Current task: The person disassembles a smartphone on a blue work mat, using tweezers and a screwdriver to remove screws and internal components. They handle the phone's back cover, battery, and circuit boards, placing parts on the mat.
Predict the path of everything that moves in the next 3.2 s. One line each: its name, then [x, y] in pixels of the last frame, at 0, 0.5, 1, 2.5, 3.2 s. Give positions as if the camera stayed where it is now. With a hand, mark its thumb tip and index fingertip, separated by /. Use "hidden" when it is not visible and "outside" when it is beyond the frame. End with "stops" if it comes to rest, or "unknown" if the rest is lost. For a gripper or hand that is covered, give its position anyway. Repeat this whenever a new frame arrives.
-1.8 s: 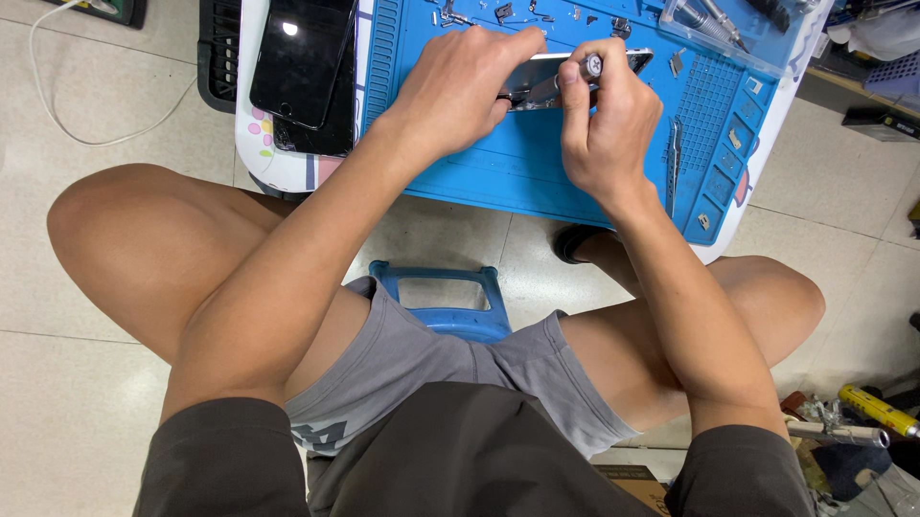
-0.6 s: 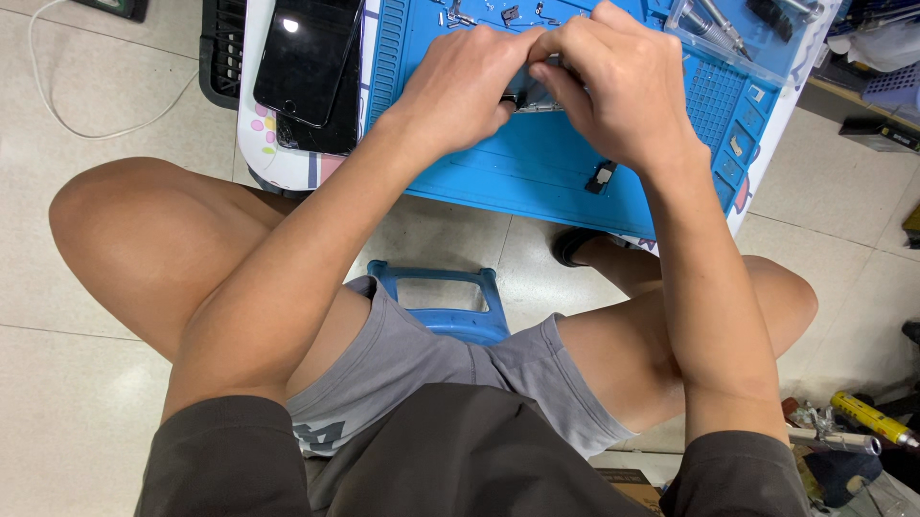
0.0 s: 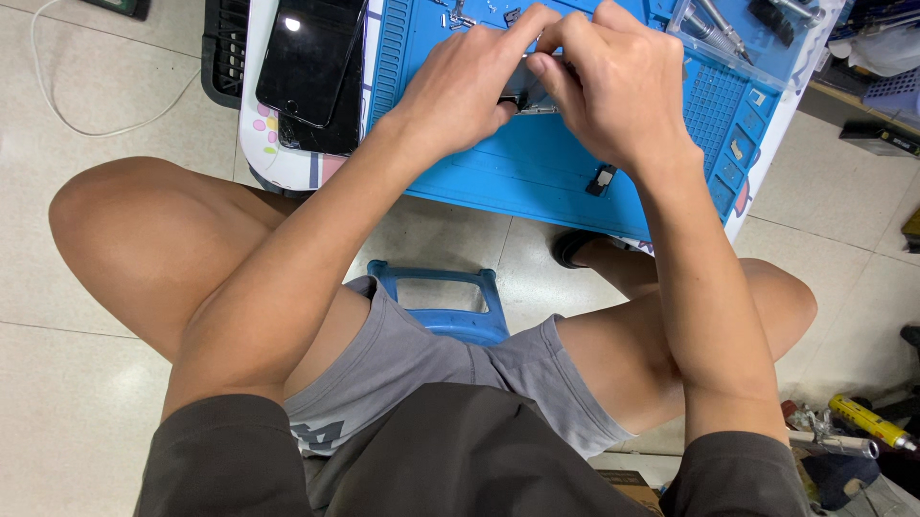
silver precision screwdriver: [558, 59] [549, 84] [549, 73] hidden [557, 82]
left hand: [494, 101]/[543, 36] [495, 95]/[532, 44] [502, 106]/[527, 54] [504, 101]/[534, 18] [512, 111]/[514, 61]
right hand: [539, 53]/[560, 56] [564, 82]/[551, 77] [567, 73]/[554, 60] [570, 60]/[545, 41] [546, 82]/[560, 60]

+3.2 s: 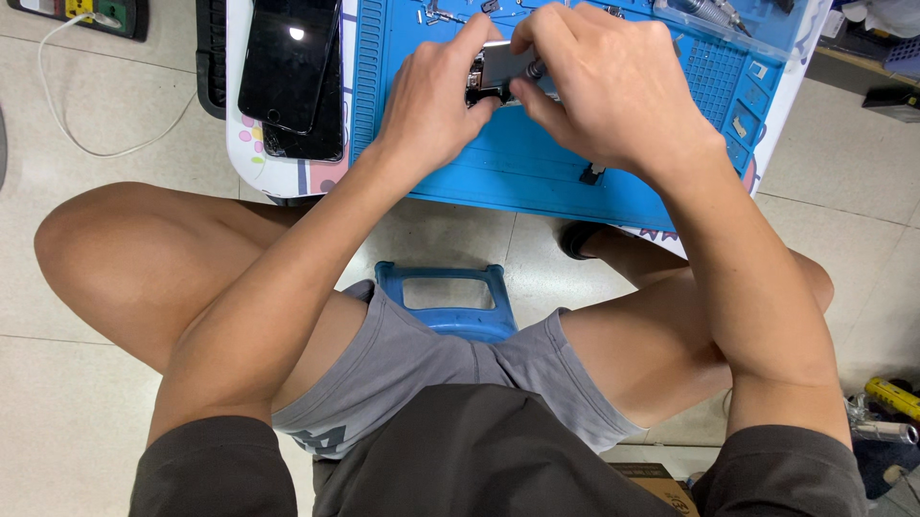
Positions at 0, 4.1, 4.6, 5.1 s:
left hand: [495, 103]/[492, 51] [484, 98]/[501, 28] [488, 106]/[490, 46] [493, 104]/[493, 28]

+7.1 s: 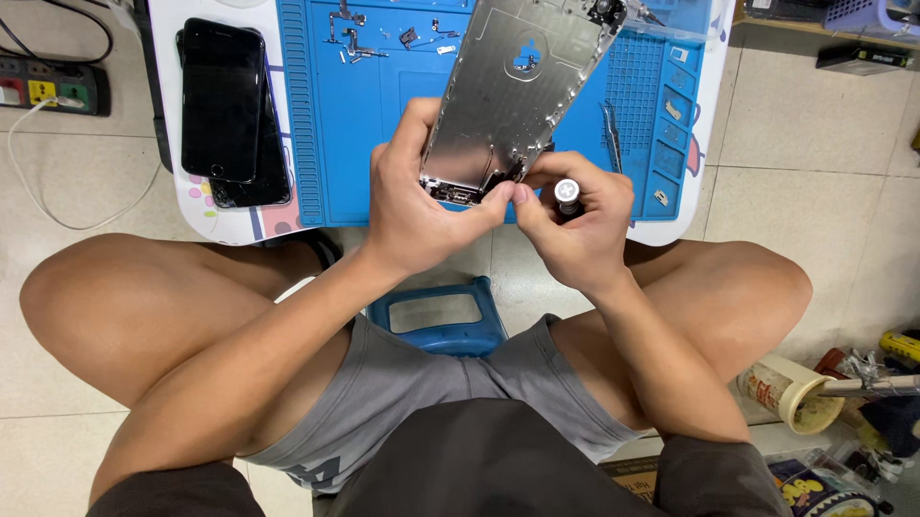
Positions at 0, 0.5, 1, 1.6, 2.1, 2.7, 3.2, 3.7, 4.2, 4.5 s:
silver phone back housing: [517, 89] [521, 110] [517, 107] [508, 89] [480, 85] [474, 116] [464, 113] [460, 115] stops
silver precision screwdriver: [566, 200] [562, 226] [561, 234] [559, 207] [564, 135] [512, 119] [512, 110] [506, 122] stops
left hand: [507, 177]/[471, 130] [492, 181]/[460, 171] [497, 185]/[470, 160] [494, 176]/[473, 143] [414, 125]/[420, 100] [402, 115]/[432, 97] [399, 139]/[399, 148] [395, 143]/[407, 141] [396, 147]/[396, 150] [396, 146]/[398, 148]
right hand: [516, 183]/[521, 180] [506, 197]/[509, 191] [504, 205]/[513, 198] [499, 191]/[507, 182] [560, 109]/[537, 130] [484, 110]/[481, 121] [480, 100]/[470, 110] [473, 112]/[466, 120] stops

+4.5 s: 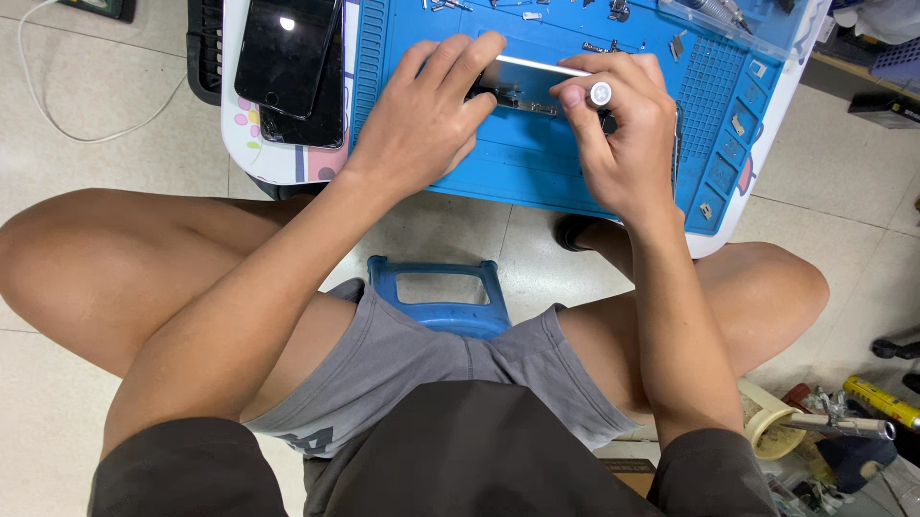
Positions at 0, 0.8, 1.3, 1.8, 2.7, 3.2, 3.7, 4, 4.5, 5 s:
silver phone back housing: [543, 86] [533, 77] [525, 74] stops
silver precision screwdriver: [601, 102] [565, 99] [564, 83] stops
right hand: [569, 85]/[554, 93] [536, 84]/[535, 96] [531, 70]/[534, 82] [527, 71]/[532, 85] [529, 71]/[535, 84] [532, 71]/[534, 84] [532, 71]/[534, 86] [533, 69]/[535, 85] stops

